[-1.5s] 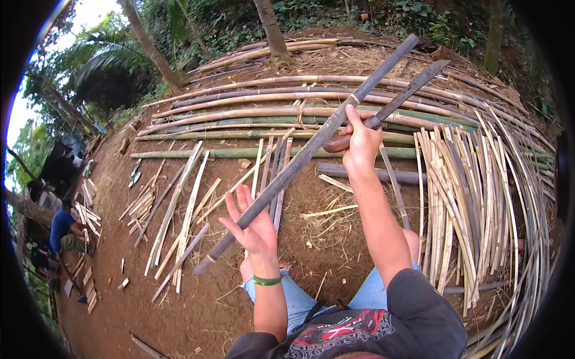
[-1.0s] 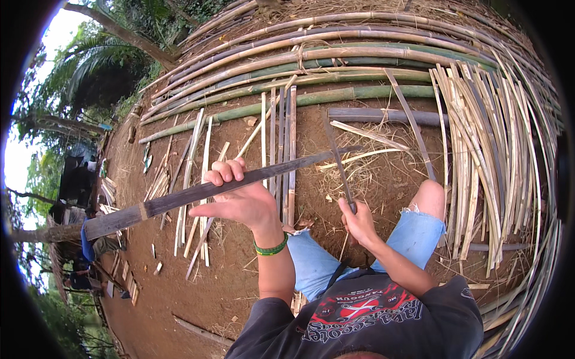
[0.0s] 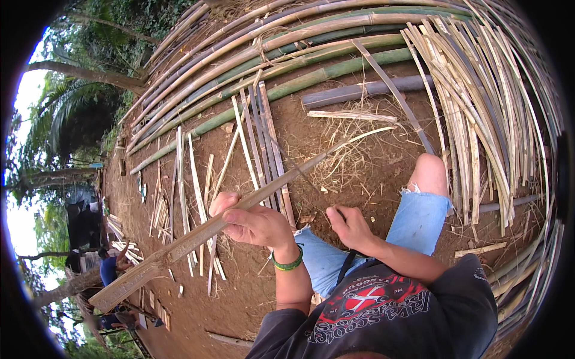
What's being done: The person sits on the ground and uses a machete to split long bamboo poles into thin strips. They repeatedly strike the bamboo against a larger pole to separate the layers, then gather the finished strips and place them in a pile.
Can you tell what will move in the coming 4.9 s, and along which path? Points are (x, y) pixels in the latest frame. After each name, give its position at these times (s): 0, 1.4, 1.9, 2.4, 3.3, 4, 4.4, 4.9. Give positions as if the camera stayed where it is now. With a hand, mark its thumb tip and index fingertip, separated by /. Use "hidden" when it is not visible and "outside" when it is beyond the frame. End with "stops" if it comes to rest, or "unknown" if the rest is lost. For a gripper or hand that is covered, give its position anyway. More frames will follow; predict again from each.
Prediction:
dark-skinned bamboo strip: (243, 206) (228, 214) (260, 215) (260, 201) (241, 194) (231, 195) (236, 194) (232, 190)
machete with wooden handle: (307, 180) (302, 176) (311, 179) (348, 161) (327, 171) (338, 165) (343, 165) (336, 162)
left hand: (222, 217)/(234, 201) (195, 250)/(221, 226) (207, 278)/(226, 254) (198, 261)/(218, 240) (181, 231)/(203, 221) (179, 223)/(204, 214) (181, 223)/(206, 215) (176, 221)/(201, 213)
right hand: (330, 211)/(332, 221) (326, 213)/(332, 230) (332, 195)/(340, 207) (360, 172)/(367, 189) (339, 187)/(345, 199) (353, 182)/(358, 197) (357, 179)/(364, 195) (346, 177)/(356, 192)

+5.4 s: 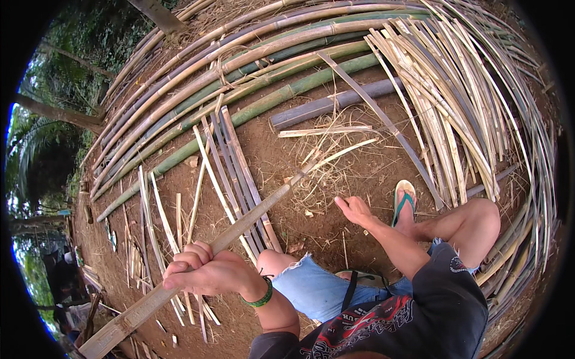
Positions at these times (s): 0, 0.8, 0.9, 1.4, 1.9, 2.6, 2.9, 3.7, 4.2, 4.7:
dark-skinned bamboo strip: (223, 241) (228, 241) (235, 243) (229, 232) (228, 227) (216, 231) (211, 229) (222, 242) (199, 242) (145, 230)
machete with wooden handle: (319, 185) (309, 191) (297, 188) (313, 189) (329, 183) (317, 188) (317, 185) (294, 201) (338, 182) (332, 180)
left hand: (162, 288)/(190, 274) (165, 308)/(177, 272) (174, 315)/(179, 276) (158, 304)/(167, 263) (149, 289)/(169, 254) (143, 286)/(166, 252) (144, 285)/(165, 246) (160, 312)/(187, 277) (152, 293)/(178, 266) (131, 233)/(157, 228)
right hand: (337, 195)/(349, 207) (326, 206)/(334, 223) (317, 214)/(325, 229) (328, 205)/(338, 222) (341, 197)/(349, 217) (333, 198)/(344, 215) (331, 200)/(341, 219) (315, 215)/(329, 227) (349, 194)/(360, 206) (344, 188)/(354, 205)

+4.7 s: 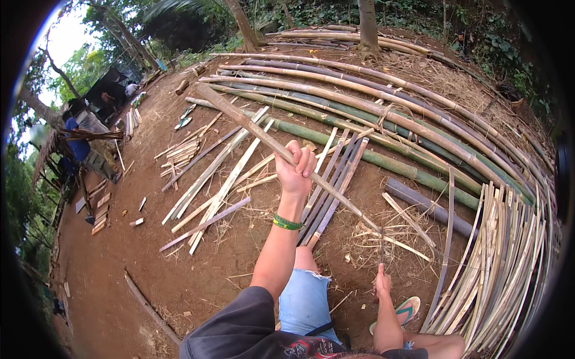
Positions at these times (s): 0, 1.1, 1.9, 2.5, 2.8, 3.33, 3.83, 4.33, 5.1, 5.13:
dark-skinned bamboo strip: (283, 153) (421, 128) (406, 119) (392, 124) (385, 123) (382, 125) (324, 142) (367, 100) (400, 120) (400, 120)
machete with wooden handle: (382, 251) (409, 190) (410, 166) (411, 173) (444, 194) (468, 206) (471, 208) (474, 211) (469, 191) (469, 190)
left hand: (270, 143)/(294, 161) (417, 131)/(427, 130) (401, 132)/(389, 108) (403, 110)/(392, 124) (395, 111)/(385, 116) (384, 139)/(379, 135) (373, 192)/(365, 186) (396, 165)/(393, 165) (409, 166)/(406, 170) (409, 165)/(405, 170)
right hand: (383, 263)/(377, 280) (397, 197)/(394, 200) (397, 186)/(394, 192) (398, 200)/(397, 202) (435, 225)/(432, 227) (454, 236)/(449, 244) (452, 236)/(451, 247) (456, 239)/(455, 248) (453, 225)/(451, 234) (451, 225)/(450, 234)

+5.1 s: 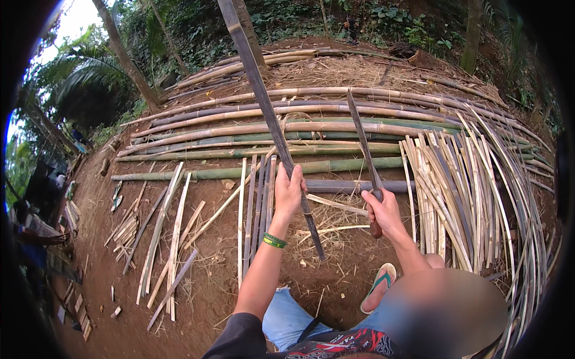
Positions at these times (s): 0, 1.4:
dark-skinned bamboo strip: (276, 133) (321, 158)
left hand: (299, 165)/(298, 170) (310, 135)/(322, 131)
right hand: (364, 193)/(369, 201) (339, 213)/(349, 208)

